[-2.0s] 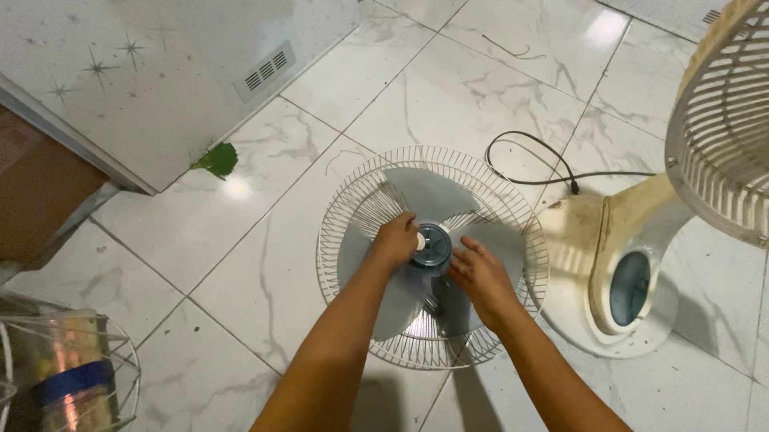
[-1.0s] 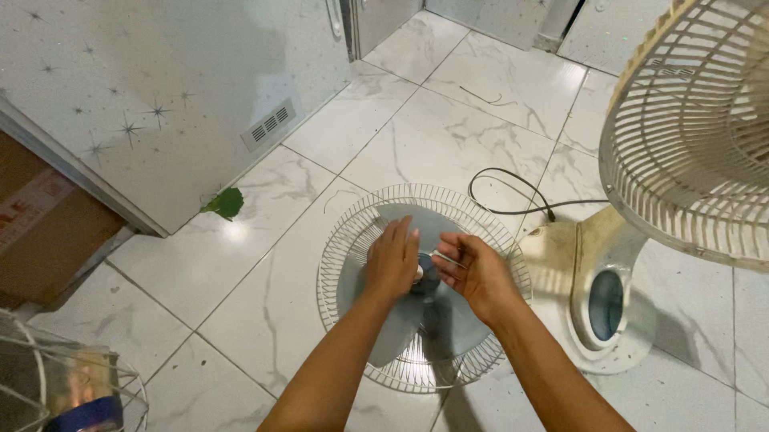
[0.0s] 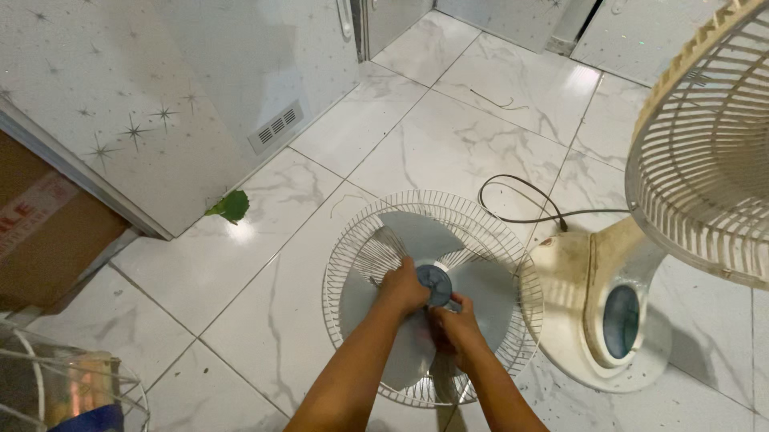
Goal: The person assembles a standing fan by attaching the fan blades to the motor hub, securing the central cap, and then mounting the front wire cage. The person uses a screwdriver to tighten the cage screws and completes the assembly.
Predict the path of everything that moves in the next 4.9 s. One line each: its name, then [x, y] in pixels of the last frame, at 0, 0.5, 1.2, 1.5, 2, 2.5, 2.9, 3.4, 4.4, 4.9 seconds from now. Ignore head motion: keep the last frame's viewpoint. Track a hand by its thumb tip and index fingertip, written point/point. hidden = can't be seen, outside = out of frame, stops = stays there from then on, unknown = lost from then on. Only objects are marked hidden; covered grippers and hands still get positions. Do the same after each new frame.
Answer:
grey three-blade fan propeller: [433, 286] [427, 262] [439, 224] [463, 181] outside outside outside outside outside outside
left hand: [424, 292]/[405, 266] [416, 260]/[405, 247] [426, 228]/[416, 206] [440, 193]/[432, 163] outside outside outside outside outside outside
right hand: [433, 309]/[448, 294] [434, 304]/[470, 293] [457, 268]/[472, 242] [471, 240]/[494, 198] outside outside outside outside outside outside

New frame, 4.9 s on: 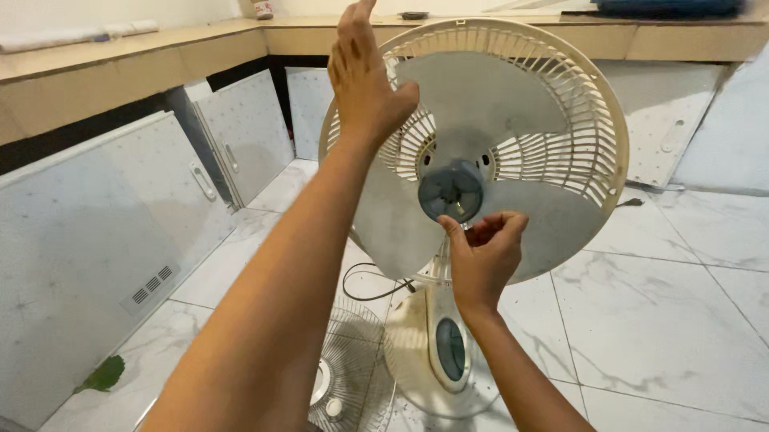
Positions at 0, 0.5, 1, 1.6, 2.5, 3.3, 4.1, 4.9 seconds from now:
grey three-blade fan propeller: [451, 192] [457, 193] [474, 184] [474, 181] [467, 171] stops
small white hub cap: [334, 408] [334, 408] [334, 408] [334, 408] [334, 408] hidden hidden [444, 178]
left hand: [410, 82]/[369, 14] [370, 70]/[382, 50] [379, 74]/[390, 56] [382, 82]/[387, 62] [376, 204]/[401, 149] [287, 423]/[298, 371] [299, 403]/[294, 362] [420, 233]/[394, 166]
right hand: [442, 219]/[487, 223] [446, 227]/[483, 180] [439, 190]/[500, 196] [464, 195]/[531, 200] [381, 223]/[402, 160] [302, 431]/[298, 374] [302, 391]/[294, 366] [423, 189]/[430, 152]

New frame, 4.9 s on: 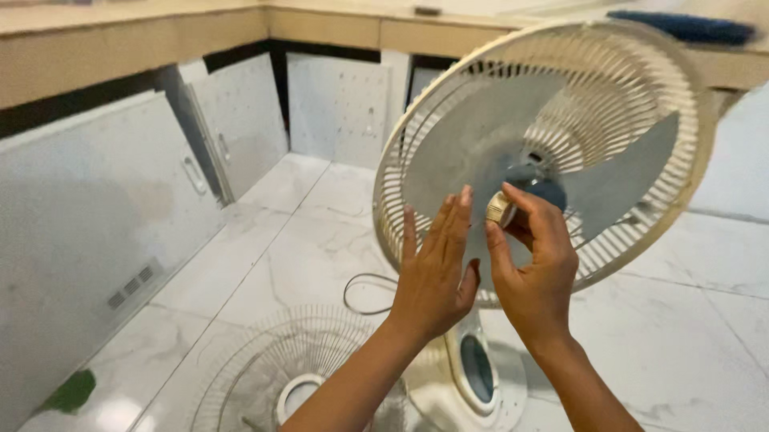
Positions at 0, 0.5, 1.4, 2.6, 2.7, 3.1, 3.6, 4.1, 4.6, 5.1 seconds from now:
grey three-blade fan propeller: [533, 192] [541, 179] [542, 196] [545, 203] [544, 202] [538, 201] [540, 203] [539, 203] [539, 201] [533, 201]
small white hub cap: [500, 210] [546, 211] [542, 217] [545, 212] [543, 209] [537, 210] [535, 212] [533, 213] [533, 217] [528, 219]
left hand: [474, 264]/[461, 198] [518, 227]/[541, 170] [535, 218]/[551, 178] [529, 234]/[549, 175] [536, 235]/[549, 173] [520, 232]/[536, 172] [521, 225]/[534, 174] [523, 225]/[534, 175] [515, 228]/[535, 177] [511, 226]/[531, 179]
right hand: [492, 223]/[505, 188] [535, 220]/[556, 193] [529, 230]/[547, 201] [555, 247]/[563, 198] [570, 236]/[583, 197] [549, 216]/[562, 202] [525, 218]/[547, 205] [519, 222]/[543, 210] [518, 232]/[538, 214] [513, 231]/[533, 216]

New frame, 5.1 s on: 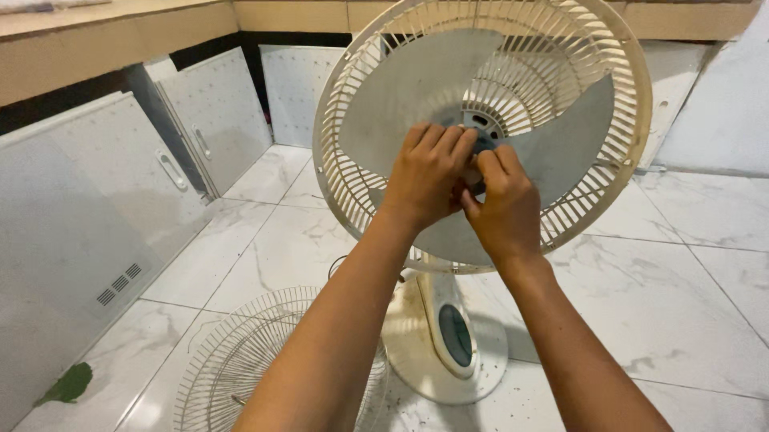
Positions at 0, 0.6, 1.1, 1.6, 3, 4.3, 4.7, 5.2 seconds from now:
front wire fan cage: [264, 362] [264, 362] [264, 362] [264, 362] outside [298, 418] [404, 274] [520, 178]
screwdriver with red-trimmed handle: hidden hidden outside [243, 422] [437, 400] [364, 431] stops
left hand: [460, 184]/[471, 133] [456, 178]/[464, 137] [305, 316]/[301, 258] outside/[272, 411] outside [264, 343]/[290, 368] [148, 156]/[210, 204] [400, 162]/[347, 90]
right hand: [460, 189]/[476, 171] [453, 191]/[464, 159] [295, 322]/[298, 283] outside/[284, 419] outside [411, 343]/[430, 316] [564, 293]/[548, 257] [651, 254]/[667, 225]

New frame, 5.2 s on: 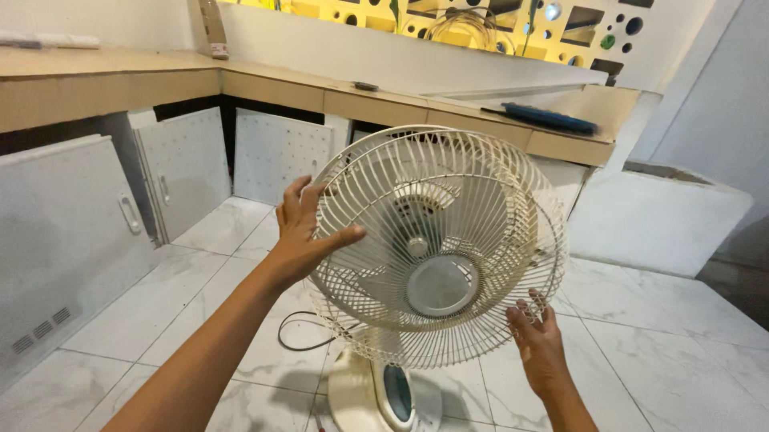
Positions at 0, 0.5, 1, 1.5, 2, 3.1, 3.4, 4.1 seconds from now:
front wire fan cage: [437, 254] [421, 241] [422, 240] [412, 241] [407, 242] [417, 242] [421, 245] [424, 243]
left hand: [362, 239]/[332, 190] [344, 230]/[318, 187] [349, 220]/[312, 177] [346, 247]/[308, 176] [337, 239]/[301, 184] [353, 220]/[295, 196] [357, 228]/[302, 195] [362, 229]/[300, 193]
right hand: [517, 311]/[531, 294] [488, 296]/[511, 278] [494, 292]/[516, 276] [492, 286]/[515, 271] [487, 292]/[512, 282] [467, 301]/[520, 276] [472, 308]/[522, 278] [479, 303]/[530, 282]

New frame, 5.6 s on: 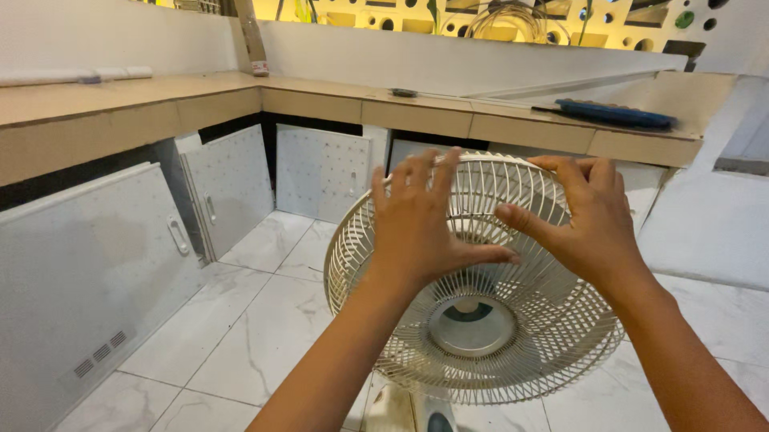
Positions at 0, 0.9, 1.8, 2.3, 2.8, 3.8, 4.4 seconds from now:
front wire fan cage: [475, 282] [472, 292] [472, 288] [463, 293] [495, 291] [498, 285] [488, 279]
left hand: [508, 263]/[445, 152] [500, 261]/[458, 158] [500, 266]/[480, 154] [495, 246]/[415, 180] [432, 291]/[352, 219] [445, 288]/[379, 203] [433, 277]/[364, 200]
right hand: [501, 220]/[536, 170] [528, 219]/[568, 178] [601, 351]/[604, 351] [586, 381]/[548, 368] [607, 382]/[553, 348] [607, 380]/[555, 335] [607, 364]/[579, 337]

